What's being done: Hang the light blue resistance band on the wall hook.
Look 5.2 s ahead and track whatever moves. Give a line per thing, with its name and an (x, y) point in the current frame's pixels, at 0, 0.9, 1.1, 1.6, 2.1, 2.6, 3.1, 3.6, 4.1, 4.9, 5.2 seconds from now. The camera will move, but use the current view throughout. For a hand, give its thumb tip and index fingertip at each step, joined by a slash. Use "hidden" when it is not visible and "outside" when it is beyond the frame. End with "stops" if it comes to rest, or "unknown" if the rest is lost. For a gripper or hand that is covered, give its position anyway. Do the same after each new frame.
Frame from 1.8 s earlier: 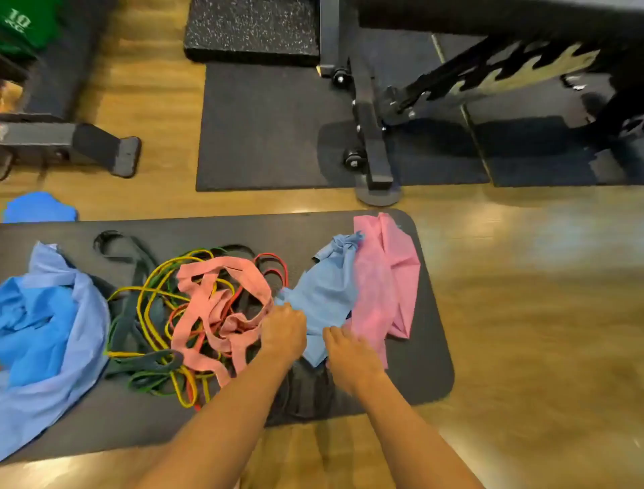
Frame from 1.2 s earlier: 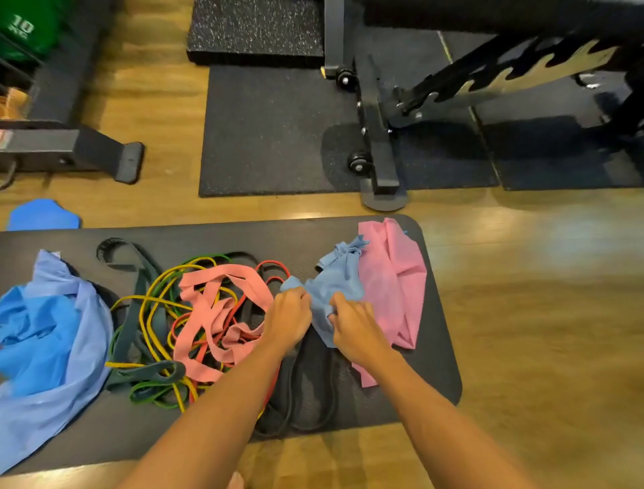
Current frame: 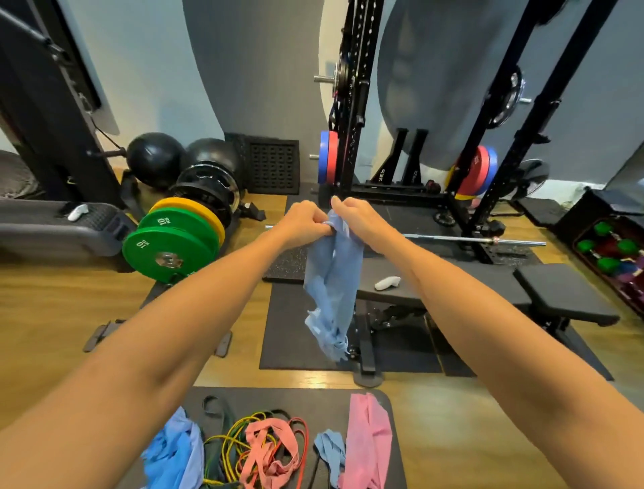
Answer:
wide light blue knotted resistance band: (333, 282) (269, 146) (267, 133) (250, 102) (241, 75) (242, 57) (249, 43) (255, 32) outside outside outside
left hand: (330, 228)/(318, 238) (257, 103)/(257, 101) (265, 94)/(270, 93) (250, 69)/(248, 71) (237, 35)/(238, 41) (238, 17)/(241, 15) (212, 30)/(215, 27) (254, 20)/(256, 16) outside outside outside
right hand: (330, 202)/(336, 221) (296, 124)/(293, 122) (270, 104)/(265, 98) (263, 80)/(261, 80) (248, 71)/(246, 73) (235, 59)/(236, 59) (249, 49)/(251, 45) (258, 16)/(255, 15) outside outside outside

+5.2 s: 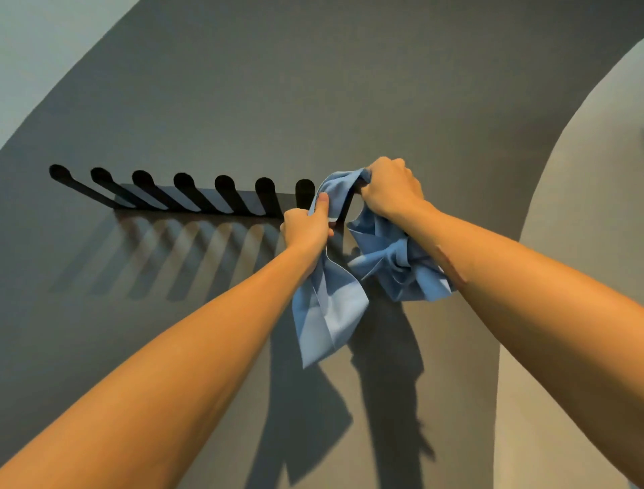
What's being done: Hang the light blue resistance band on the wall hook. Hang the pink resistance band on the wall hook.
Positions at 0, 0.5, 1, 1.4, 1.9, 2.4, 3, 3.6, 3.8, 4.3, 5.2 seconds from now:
wide light blue knotted resistance band: (357, 262) (340, 291) (389, 314) (389, 314) hidden hidden hidden hidden hidden hidden hidden
left hand: (322, 193)/(326, 219) (323, 216)/(318, 235) (301, 215)/(292, 220) outside unknown
right hand: (365, 184)/(367, 190) (354, 233)/(360, 237) (337, 210)/(349, 186) (7, 442)/(77, 335) unknown

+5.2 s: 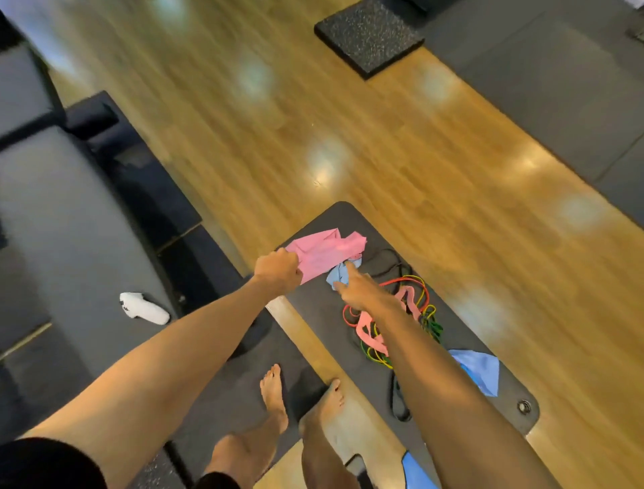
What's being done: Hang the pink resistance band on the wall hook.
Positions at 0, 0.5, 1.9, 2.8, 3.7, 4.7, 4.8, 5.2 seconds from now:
wide pink resistance band: (324, 251) (324, 251) (335, 217) (425, 143) outside hidden hidden hidden
left hand: (293, 266)/(286, 263) (313, 267)/(306, 263) (349, 187)/(345, 169) outside unknown
right hand: (336, 282)/(347, 262) (338, 272)/(340, 258) (362, 196)/(375, 170) (431, 111)/(442, 87) outside unknown

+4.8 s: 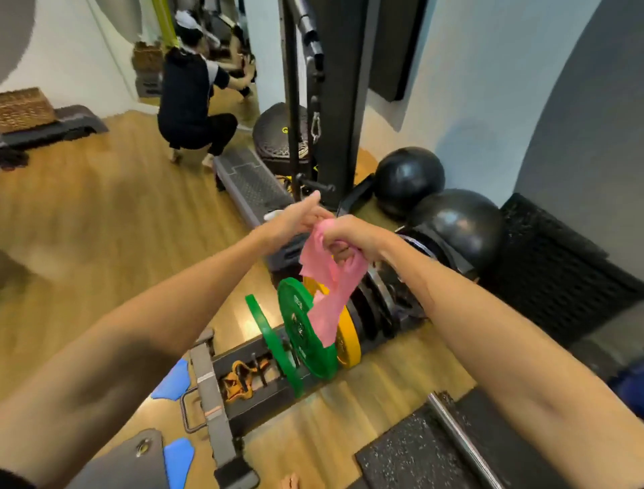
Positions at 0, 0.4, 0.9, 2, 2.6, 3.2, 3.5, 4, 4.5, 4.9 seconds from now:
wide pink resistance band: (330, 277) (444, 262) (524, 237) outside outside outside outside outside outside outside
left hand: (322, 196)/(330, 232) (491, 193)/(457, 211) (519, 226)/(507, 222) outside outside outside outside outside outside outside
right hand: (322, 247)/(325, 243) (466, 265)/(460, 267) (555, 255)/(560, 254) outside outside outside outside outside outside outside

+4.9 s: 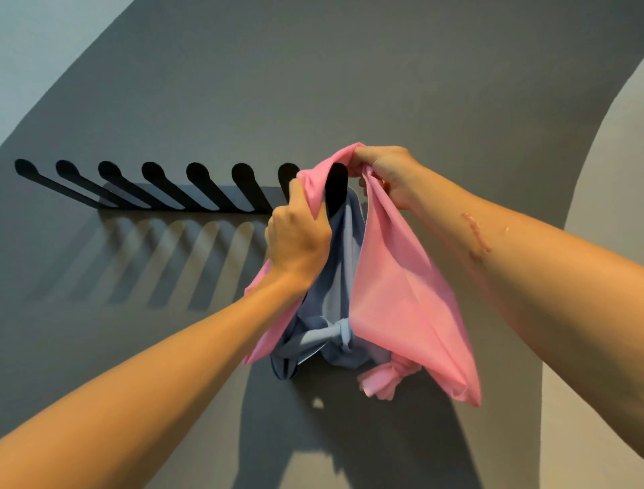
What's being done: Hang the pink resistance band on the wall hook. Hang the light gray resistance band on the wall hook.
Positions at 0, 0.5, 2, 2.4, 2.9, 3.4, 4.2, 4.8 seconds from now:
wide pink resistance band: (387, 272) (387, 299) hidden hidden hidden hidden hidden hidden
left hand: (313, 195)/(300, 174) (315, 208)/(314, 237) unknown
right hand: (354, 168)/(347, 168) (360, 208)/(364, 210) unknown

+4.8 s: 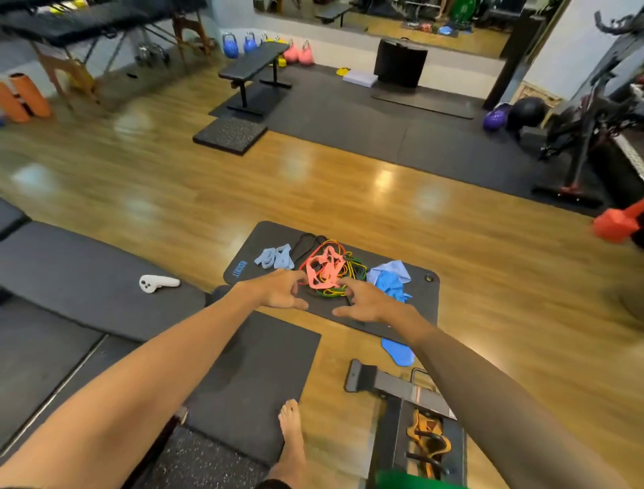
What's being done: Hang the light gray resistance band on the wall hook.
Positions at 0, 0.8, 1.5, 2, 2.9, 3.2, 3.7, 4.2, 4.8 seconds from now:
narrow light gray-blue resistance band: (275, 258) (275, 258) (275, 258) (277, 251) (279, 117) (281, 98) (268, 101) (267, 105) (294, 101)
left hand: (308, 305)/(305, 285) (256, 208)/(253, 196) (272, 261)/(276, 250) (274, 258)/(274, 254) (281, 81)/(276, 77) (284, 38)/(279, 38) (186, 43)/(174, 56) (259, 66)/(252, 63) (284, 83)/(294, 80)
right hand: (333, 313)/(337, 281) (269, 213)/(271, 203) (283, 268)/(283, 260) (281, 254)/(284, 252) (273, 92)/(276, 93) (273, 73)/(274, 73) (255, 83)/(258, 82) (265, 80)/(266, 77) (296, 72)/(302, 78)

